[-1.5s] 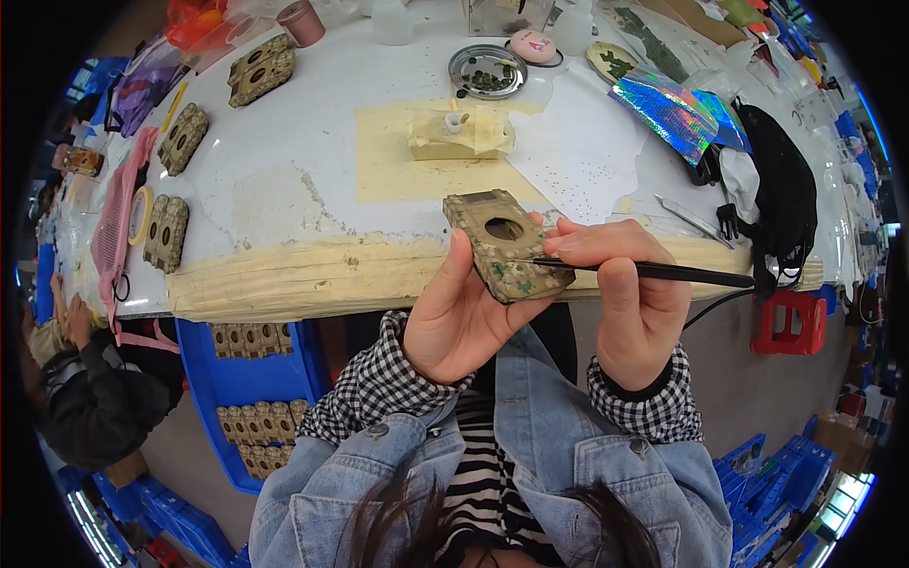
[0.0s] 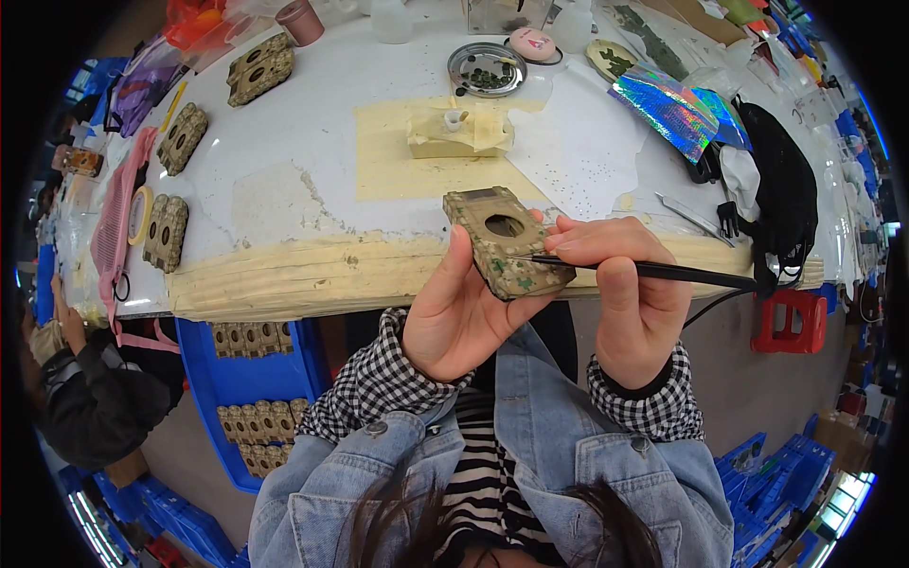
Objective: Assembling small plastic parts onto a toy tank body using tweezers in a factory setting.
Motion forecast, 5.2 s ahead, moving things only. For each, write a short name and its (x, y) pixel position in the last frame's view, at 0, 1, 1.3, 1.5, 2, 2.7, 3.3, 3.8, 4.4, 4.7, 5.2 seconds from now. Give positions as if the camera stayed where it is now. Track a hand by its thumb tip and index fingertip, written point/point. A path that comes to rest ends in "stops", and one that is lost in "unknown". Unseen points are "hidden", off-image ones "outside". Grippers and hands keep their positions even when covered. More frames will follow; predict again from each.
camouflage toy tank body: hidden (514, 248) (497, 247) (485, 247) (457, 247) (437, 234) (426, 239) (417, 243) (340, 234) stops
black tweezers: (646, 270) (642, 266) (641, 268) (639, 268) (690, 227) (529, 145) (584, 156) (535, 141) (511, 240) (533, 199) (544, 191)
thin glue applicator needle: (463, 116) (463, 116) (463, 116) (463, 116) (463, 116) (465, 116) (487, 103) (467, 112) (472, 125) stops
right hand: (598, 260)/(568, 249) (588, 258)/(561, 246) (584, 261)/(561, 248) (583, 259)/(560, 247) (666, 180)/(660, 176) (484, 124)/(495, 110) (515, 106)/(520, 90) (491, 111)/(496, 90) (493, 223)/(481, 178) (496, 198)/(493, 164) (504, 186)/(502, 166)

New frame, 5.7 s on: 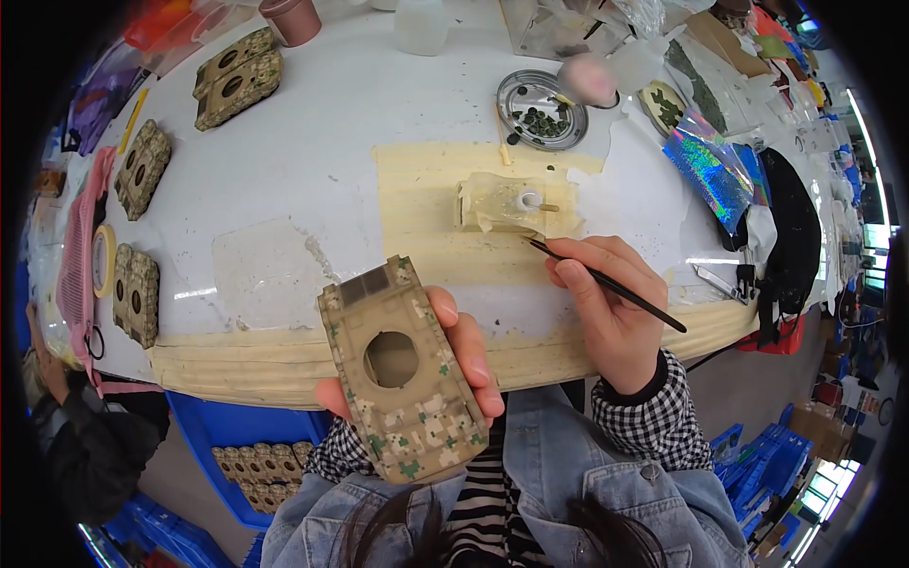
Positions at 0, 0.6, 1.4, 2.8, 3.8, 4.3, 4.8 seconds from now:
camouflage toy tank body: (401, 371) (399, 369) (463, 363) (459, 368) (451, 327) stops
black tweezers: (606, 283) (603, 283) (625, 385) (636, 264) (623, 372) (615, 366) (622, 366)
thin glue applicator needle: (545, 207) (545, 207) (545, 207) (545, 207) (533, 375) (519, 362) (528, 357)
left hand: (317, 398)/(444, 301) (317, 392)/(440, 295) (363, 375)/(495, 263) (372, 383)/(477, 253) (354, 310)/(477, 263) (358, 308)/(484, 269) (358, 308)/(481, 270)
right hand: (564, 267)/(559, 246) (560, 266)/(556, 244) (580, 367)/(589, 327) (595, 233)/(600, 212) (538, 369)/(552, 348) (524, 356)/(537, 337) (544, 342)/(552, 332)

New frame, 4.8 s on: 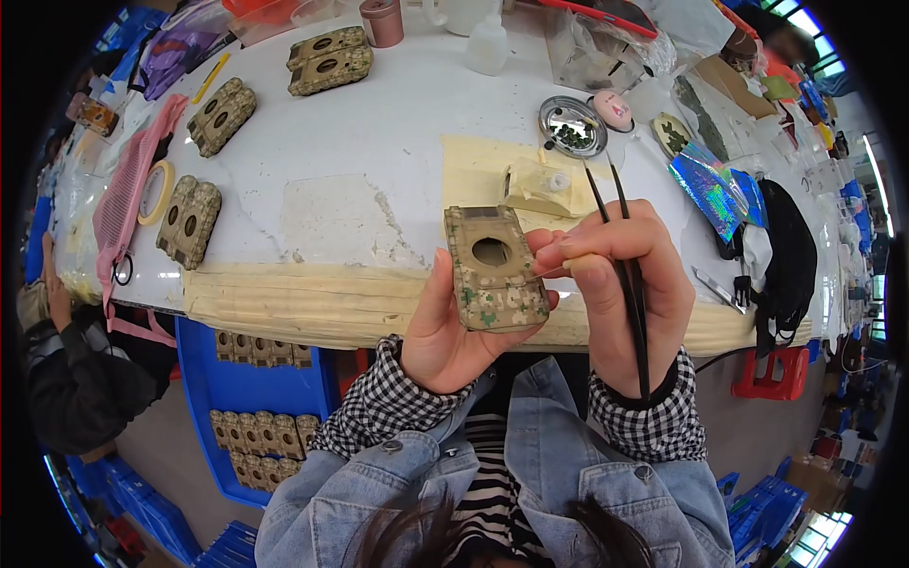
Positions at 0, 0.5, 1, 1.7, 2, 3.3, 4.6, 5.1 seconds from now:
camouflage toy tank body: (494, 268) (486, 290) (483, 310) (493, 328) (491, 326) (489, 321) hidden hidden
black tweezers: (628, 277) (638, 207) (652, 249) (649, 236) (648, 235) (643, 228) (644, 291) (642, 295)
thin glue applicator needle: (558, 267) (587, 171) (575, 179) stops
left hand: (418, 244)/(521, 226) (420, 279)/(507, 213) (432, 326)/(501, 219) (447, 353)/(518, 230) (440, 345)/(517, 224) (427, 334)/(515, 222) unknown
right hand: (570, 256)/(576, 247) (605, 169)/(614, 164) (618, 224)/(629, 186) (641, 224)/(600, 231) (638, 222)/(600, 229) (636, 216)/(594, 225) (559, 307)/(552, 289) (555, 309)/(548, 287)

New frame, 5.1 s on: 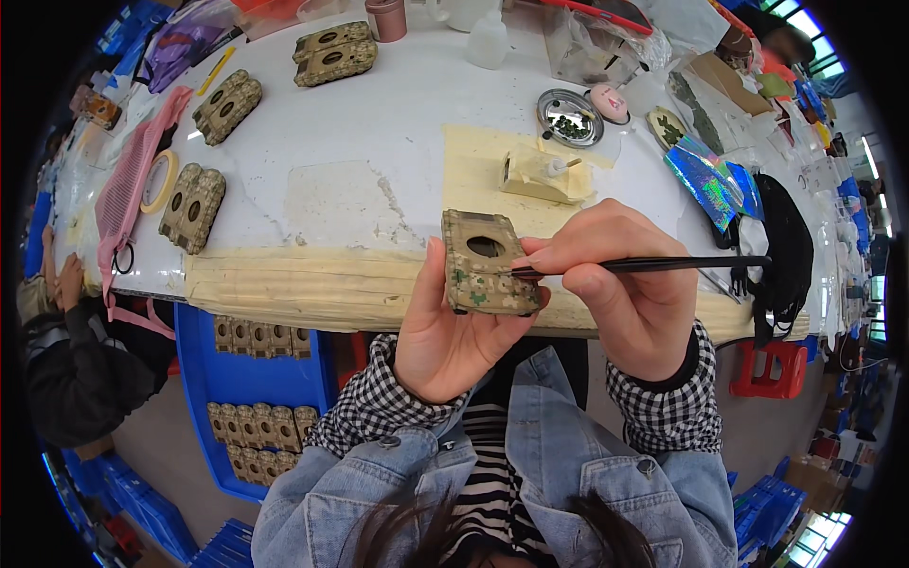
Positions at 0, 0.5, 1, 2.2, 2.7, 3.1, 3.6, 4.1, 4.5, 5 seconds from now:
black tweezers: (639, 264) (638, 264) (637, 265) (634, 260) (633, 257) (631, 254) (672, 233) (612, 201) (662, 231) (623, 259)
thin glue applicator needle: (571, 163) (571, 163) (571, 163) (571, 163) (571, 163) (571, 163) (571, 163) (569, 162) (593, 178) (555, 236)

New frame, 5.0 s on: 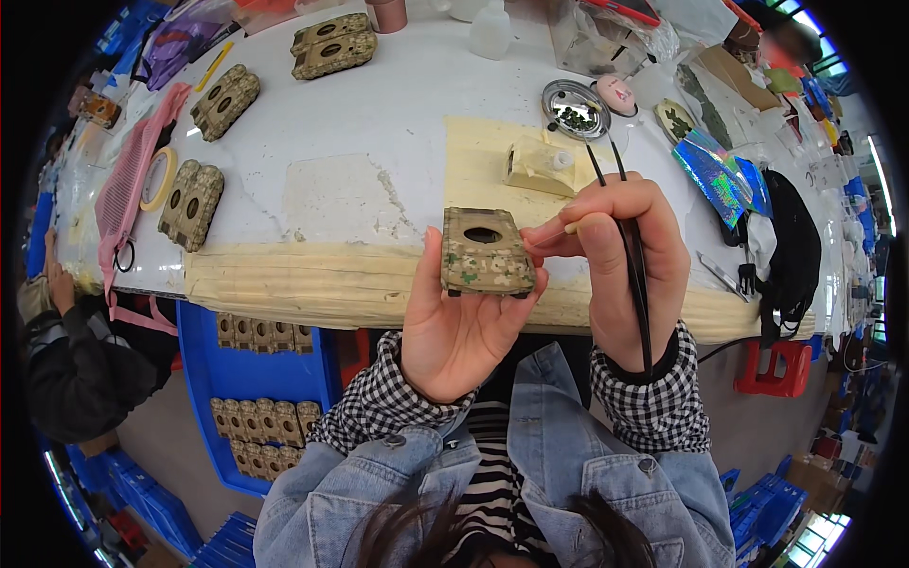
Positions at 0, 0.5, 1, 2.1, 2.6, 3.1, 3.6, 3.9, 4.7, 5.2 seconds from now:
camouflage toy tank body: (486, 251) (484, 252) (482, 252) (587, 293) (587, 278) (586, 278) (585, 277) (585, 277) (583, 278) (574, 281)
black tweezers: (631, 258) (629, 261) (675, 221) (697, 249) (690, 261) (689, 264) (690, 261) (689, 255) (690, 255) (713, 236)
thin glue applicator needle: (560, 233) (554, 235) (610, 169) (576, 157) stops
right hand: (581, 217)/(575, 213) (573, 220)/(571, 217) (634, 163)/(631, 164) (674, 241)/(659, 234) (663, 255)/(653, 252) (660, 256)/(651, 253) (663, 254)/(653, 251) (663, 249)/(651, 248) (667, 248)/(653, 248) (706, 229)/(678, 238)

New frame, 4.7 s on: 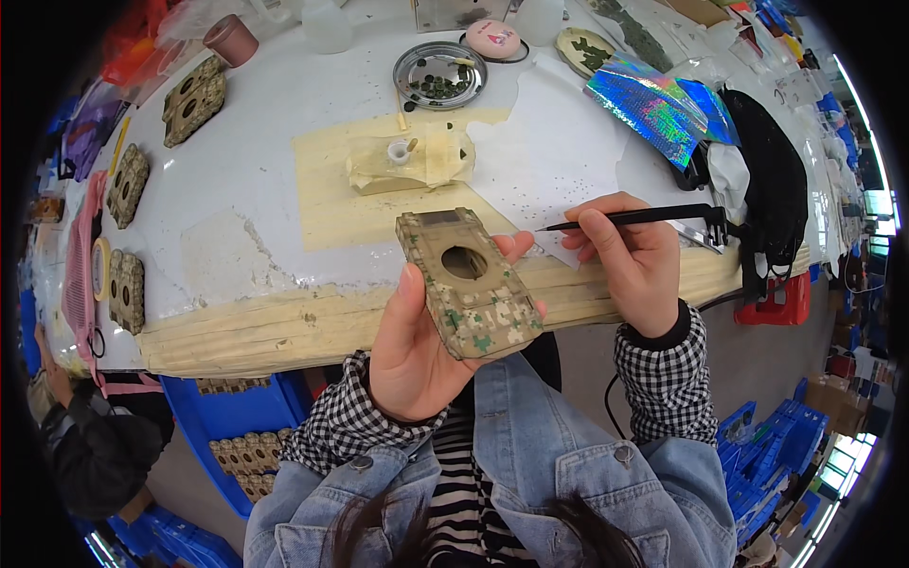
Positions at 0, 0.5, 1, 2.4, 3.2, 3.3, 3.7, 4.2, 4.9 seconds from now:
camouflage toy tank body: (469, 284) (451, 294) (417, 300) hidden (408, 301) stops
black tweezers: (625, 217) (637, 197) (587, 251) (571, 262) (566, 267) (566, 267) (563, 267) stops
left hand: (406, 253)/(490, 226) (375, 264)/(493, 258) (343, 279)/(448, 278) unknown
right hand: (590, 215)/(575, 217) (621, 190)/(585, 208) (528, 270)/(498, 279) (476, 307)/(456, 294) (469, 309)/(456, 293) unknown

